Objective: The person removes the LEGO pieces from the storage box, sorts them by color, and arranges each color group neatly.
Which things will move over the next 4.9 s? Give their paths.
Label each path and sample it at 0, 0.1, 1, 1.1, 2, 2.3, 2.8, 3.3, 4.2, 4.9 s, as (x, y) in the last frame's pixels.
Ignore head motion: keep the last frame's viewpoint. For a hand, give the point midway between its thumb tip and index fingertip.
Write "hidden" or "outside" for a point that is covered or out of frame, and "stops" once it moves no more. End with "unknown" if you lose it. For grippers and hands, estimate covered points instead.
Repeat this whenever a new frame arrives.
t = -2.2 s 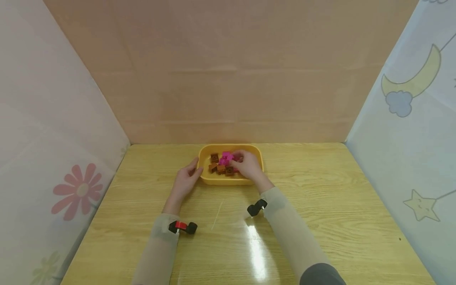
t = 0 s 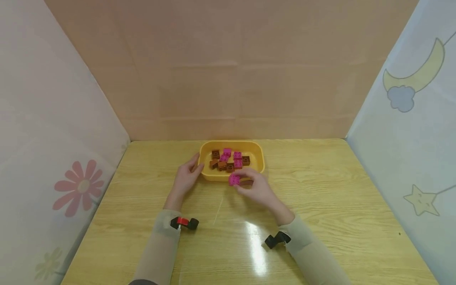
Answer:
pink LEGO brick: (234, 180) (232, 183) (229, 193) stops
right hand: (236, 183) (234, 186) (231, 195) (230, 196) (227, 196) (227, 196) (228, 195) (228, 195) (238, 183) (240, 163)

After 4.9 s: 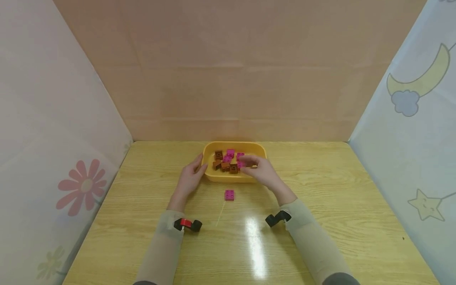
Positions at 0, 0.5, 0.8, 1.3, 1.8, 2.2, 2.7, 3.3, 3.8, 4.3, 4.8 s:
pink LEGO brick: (241, 165) (241, 165) (241, 165) (240, 165) (241, 166) (239, 167) (238, 166) (237, 164) (242, 171) (243, 176) (244, 184)
right hand: (243, 165) (243, 164) (245, 163) (246, 165) (246, 167) (246, 168) (243, 166) (242, 166) (248, 172) (248, 178) (250, 186)

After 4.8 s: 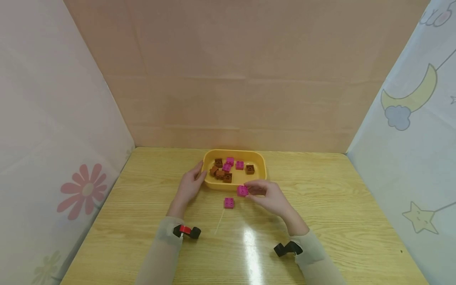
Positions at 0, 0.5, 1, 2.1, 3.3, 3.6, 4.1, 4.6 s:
pink LEGO brick: (243, 191) (244, 198) (242, 204) stops
right hand: (249, 193) (250, 201) (247, 206) (245, 205) (245, 205) (247, 203) (246, 187) (242, 167)

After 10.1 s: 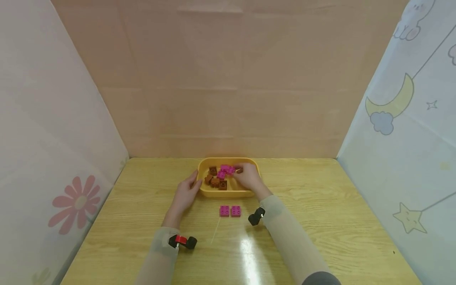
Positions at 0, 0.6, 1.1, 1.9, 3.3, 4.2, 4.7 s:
pink LEGO brick: (231, 170) (231, 167) (236, 161) (250, 204) (248, 210) stops
right hand: (235, 172) (235, 169) (241, 164) (255, 206) (254, 213) (259, 200) (233, 176)

